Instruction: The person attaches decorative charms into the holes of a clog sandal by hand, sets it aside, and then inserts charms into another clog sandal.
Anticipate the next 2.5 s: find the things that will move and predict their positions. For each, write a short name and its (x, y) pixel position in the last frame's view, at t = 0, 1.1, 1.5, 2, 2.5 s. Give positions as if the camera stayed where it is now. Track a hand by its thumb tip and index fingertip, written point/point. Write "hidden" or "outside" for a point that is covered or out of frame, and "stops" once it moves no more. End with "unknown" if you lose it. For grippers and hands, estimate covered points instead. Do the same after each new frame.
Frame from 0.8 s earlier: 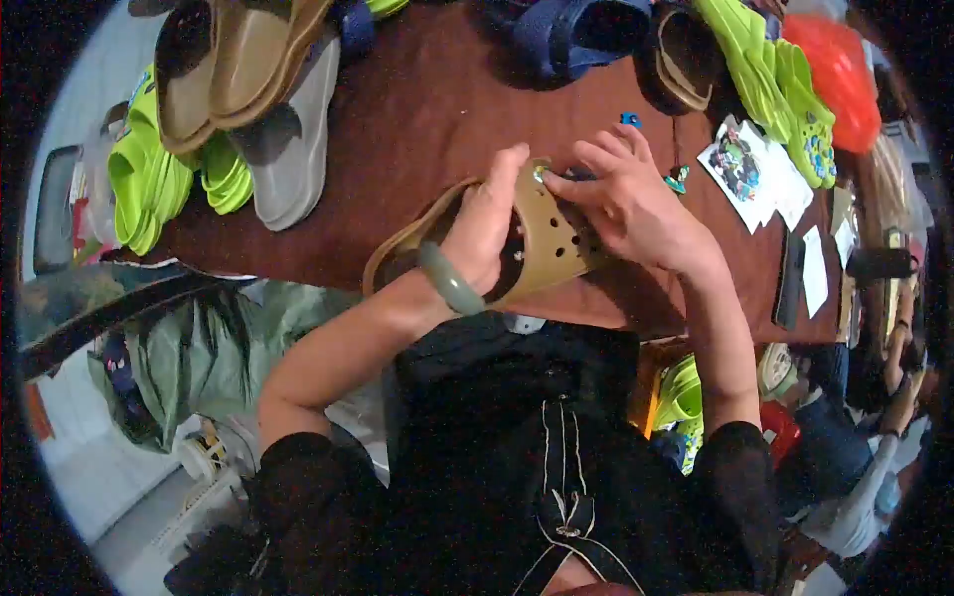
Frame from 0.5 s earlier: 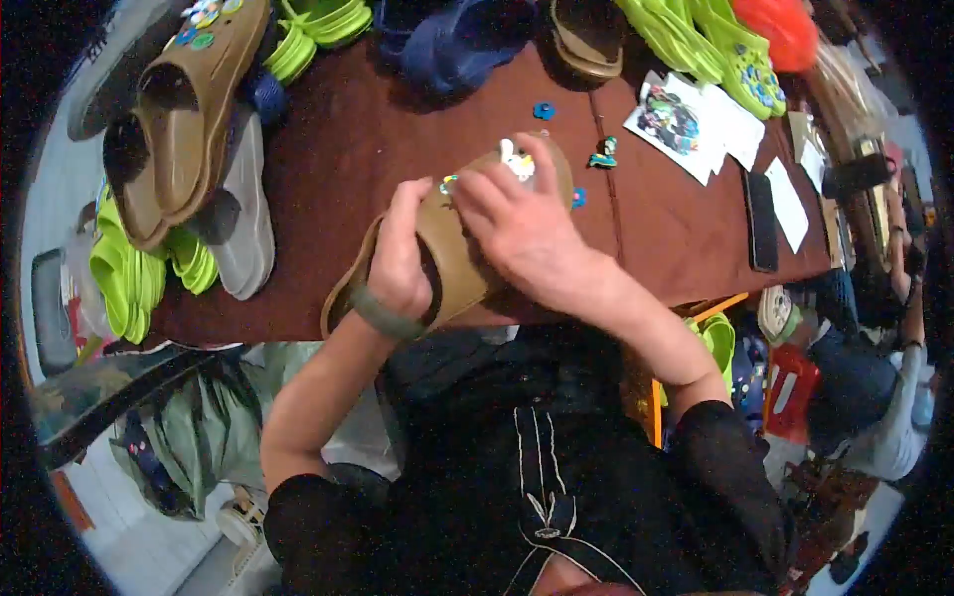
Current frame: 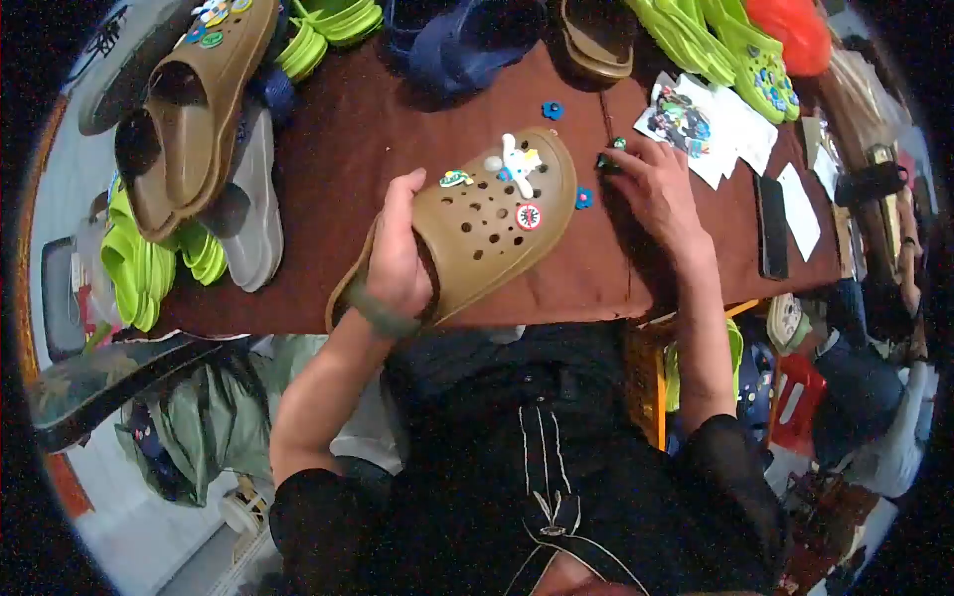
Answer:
brown clog sandal: (459, 231) (439, 253) (450, 247) stops
teal green figure charm: (605, 161) (471, 208) (475, 209) (470, 207) (481, 205)
left hand: (411, 168)/(478, 180) (408, 172)/(490, 182) (429, 182)/(475, 194) (448, 203)/(478, 201) (452, 197)/(487, 192)
right hand: (622, 175)/(611, 153) (507, 233)/(489, 207) (509, 264)/(506, 251) (503, 256)/(495, 243) (613, 152)/(613, 129)

